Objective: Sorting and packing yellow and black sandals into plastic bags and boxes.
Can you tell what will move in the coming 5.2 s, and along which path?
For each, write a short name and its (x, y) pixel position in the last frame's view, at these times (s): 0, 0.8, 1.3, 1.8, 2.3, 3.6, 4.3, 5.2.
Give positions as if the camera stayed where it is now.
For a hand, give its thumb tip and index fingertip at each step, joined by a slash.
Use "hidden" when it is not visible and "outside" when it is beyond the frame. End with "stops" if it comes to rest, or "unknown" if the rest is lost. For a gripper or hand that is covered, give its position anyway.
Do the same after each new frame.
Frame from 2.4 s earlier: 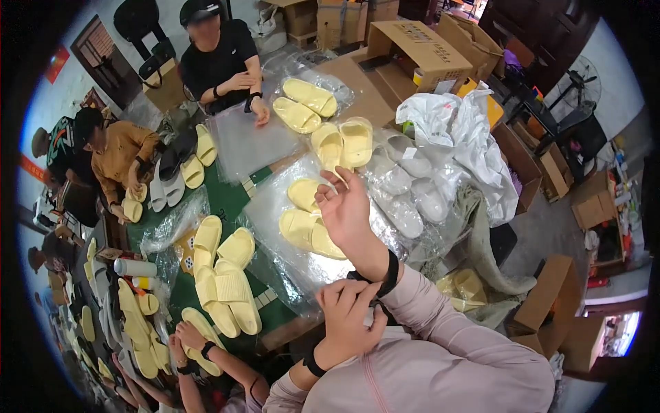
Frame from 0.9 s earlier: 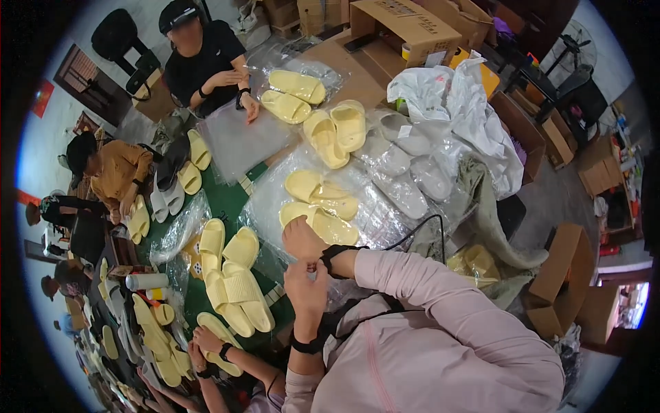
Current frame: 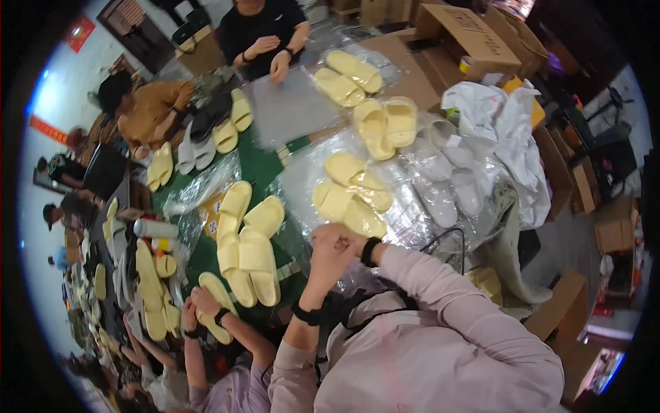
bagged pair of yellow sandals: (352, 195) (352, 195) (352, 195) (352, 195) (352, 195) (352, 195) (353, 197) (350, 209)
left hand: (349, 242)/(348, 238) (319, 233)/(317, 232) (319, 233)/(315, 235) (314, 232)/(312, 234) (341, 254)/(334, 249) (362, 267)/(358, 249) (365, 278)/(360, 263) (341, 254)/(317, 248)
right hand: (326, 244)/(322, 240) (314, 287)/(315, 273) (320, 273)/(319, 272) (314, 277)/(315, 273) (343, 248)/(349, 246) (366, 228)/(368, 220) (380, 249)/(378, 239) (372, 254)/(362, 241)

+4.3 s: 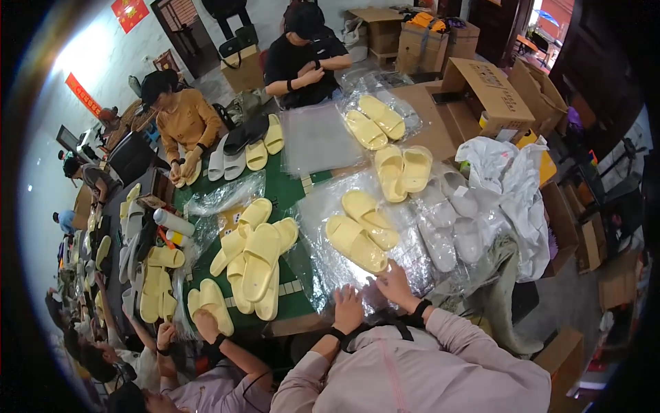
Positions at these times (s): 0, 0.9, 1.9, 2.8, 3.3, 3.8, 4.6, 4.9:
bagged pair of yellow sandals: (362, 231) (357, 241) (348, 231) (344, 222) (364, 248) (419, 145) (439, 147) (439, 147)
left hand: (361, 308)/(359, 293) (342, 282)/(321, 272) (351, 290)/(346, 294) (331, 267)/(337, 267) (338, 281)/(346, 276) (369, 300)/(367, 298) (363, 298)/(360, 290) (324, 289)/(317, 280)
right hand: (379, 282)/(379, 273) (371, 285)/(364, 272) (379, 272)/(380, 256) (363, 271)/(371, 248) (370, 263)/(368, 237) (435, 180)/(434, 169) (377, 300)/(370, 287) (381, 300)/(372, 284)

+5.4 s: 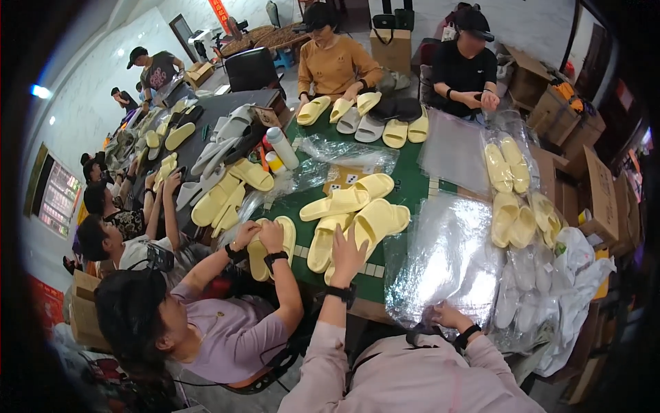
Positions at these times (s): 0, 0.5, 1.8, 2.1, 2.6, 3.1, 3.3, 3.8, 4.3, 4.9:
pair of yellow slide sandals: (366, 232) (368, 229) (438, 263) (448, 279) (439, 282) (438, 276) (441, 273) (447, 275) (482, 295) (468, 331)
left hand: (367, 244)/(353, 223) (363, 224)/(352, 214) (432, 251)/(439, 237) (452, 274)/(449, 256) (438, 293)/(433, 274) (412, 303)/(407, 293) (416, 304)/(412, 295) (423, 307)/(420, 305) (446, 309)/(453, 295) (425, 304)/(426, 301)
right hand: (432, 321)/(433, 307) (436, 328)/(437, 307) (434, 328)/(435, 309) (434, 324)/(431, 313) (443, 318)/(443, 310) (428, 294)/(432, 279) (428, 284)/(433, 271) (439, 278)/(443, 278) (484, 299)/(480, 295) (473, 334)/(470, 325)

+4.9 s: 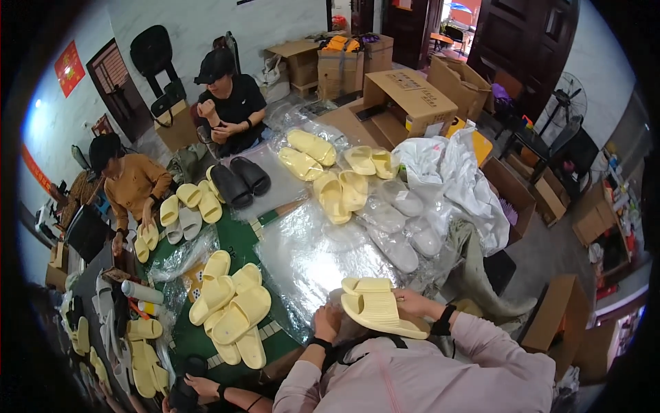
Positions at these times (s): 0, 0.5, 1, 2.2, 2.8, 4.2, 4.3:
pair of yellow slide sandals: (379, 307) (379, 318) (376, 312) (331, 271) (323, 296) (398, 283) (395, 284)
clear plastic bag: (320, 263) (325, 261) (325, 264) (320, 271) (318, 297) (404, 289) (401, 289)
left hand: (337, 313)/(336, 310) (327, 293)/(325, 295) (327, 292)/(327, 290) (379, 316)/(383, 307) (332, 288)/(334, 281) (326, 306)/(326, 301) (323, 306)/(324, 301)
right hand: (389, 302)/(381, 297) (392, 316)/(381, 313) (384, 312)/(377, 309) (332, 295)/(332, 285) (355, 298)/(350, 269) (437, 275)/(436, 269) (446, 277)/(444, 270)

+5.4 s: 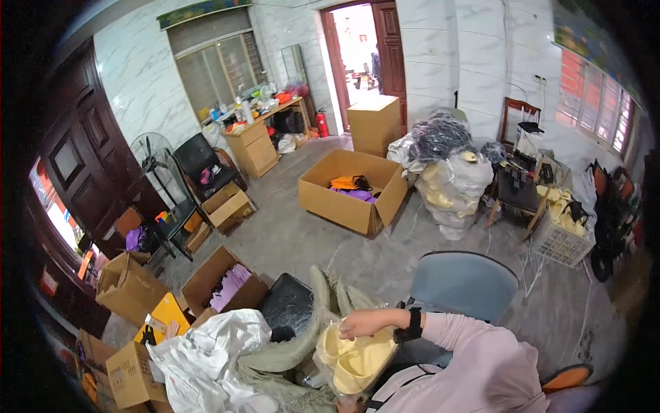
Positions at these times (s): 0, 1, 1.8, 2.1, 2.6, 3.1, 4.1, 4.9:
bagged pair of yellow sandals: outside outside outside outside outside outside outside (312, 367)
bagged pair of yellow sandals: outside outside outside outside outside outside outside (294, 412)
pair of yellow slide sandals: (356, 354) (322, 366) (336, 373) (341, 371) (341, 371) (341, 371) (341, 371) hidden
clear plastic bag: (356, 354) (324, 368) (336, 373) (341, 371) (341, 371) (341, 371) (341, 371) hidden
green woven sack: (315, 346) (322, 352) (312, 365) (308, 363) (323, 375) (329, 387) (328, 384) (314, 388)
left hand: (359, 397)/(353, 388) (367, 399)/(358, 391) (368, 398)/(363, 394) (369, 396)/(366, 392) (371, 398)/(372, 401) (370, 409)/(370, 411) (369, 408)/(371, 407) outside
right hand: (345, 335)/(357, 335) (322, 368)/(314, 365) (356, 378)/(354, 370) (376, 365)/(375, 364) outside/(258, 410) outside outside (305, 329)/(308, 324)

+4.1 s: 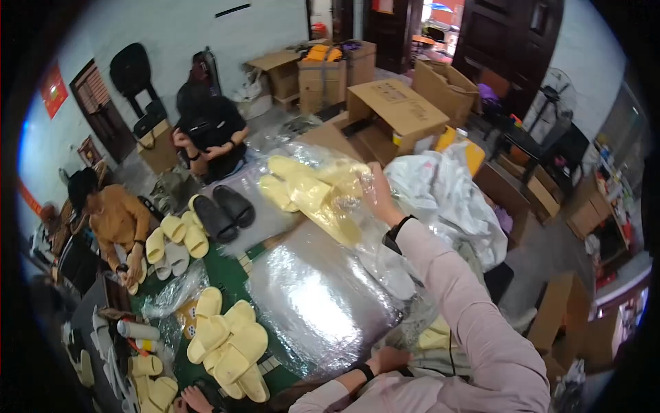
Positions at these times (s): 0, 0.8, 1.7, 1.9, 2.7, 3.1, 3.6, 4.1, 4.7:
bagged pair of yellow sandals: (342, 181) (494, 327) (467, 336) (463, 334) (451, 332) (481, 329) (458, 341) (450, 336) (450, 336)
bagged pair of yellow sandals: (322, 206) (492, 330) (474, 329) (475, 323) (482, 324) (482, 324) (482, 324) (482, 324) hidden
green woven sack: (438, 325) (446, 319) (474, 325) (473, 325) (470, 320) (473, 321) (474, 319) (466, 312) (435, 335)
left hand: (404, 361)/(402, 361) (405, 369)/(403, 367) (415, 374)/(422, 371) (415, 377)/(422, 375) (413, 370)/(421, 366) (415, 371)/(424, 368) (413, 370)/(423, 364) (407, 365)/(415, 359) (409, 359)/(412, 352)
right hand: (362, 178)/(368, 170) (529, 319)/(527, 320) (448, 342)/(451, 338) (430, 328)/(432, 324) (436, 338)/(463, 321) (468, 337)/(478, 325) (442, 364)/(444, 355) (420, 228)/(443, 212) (424, 232)/(429, 229)

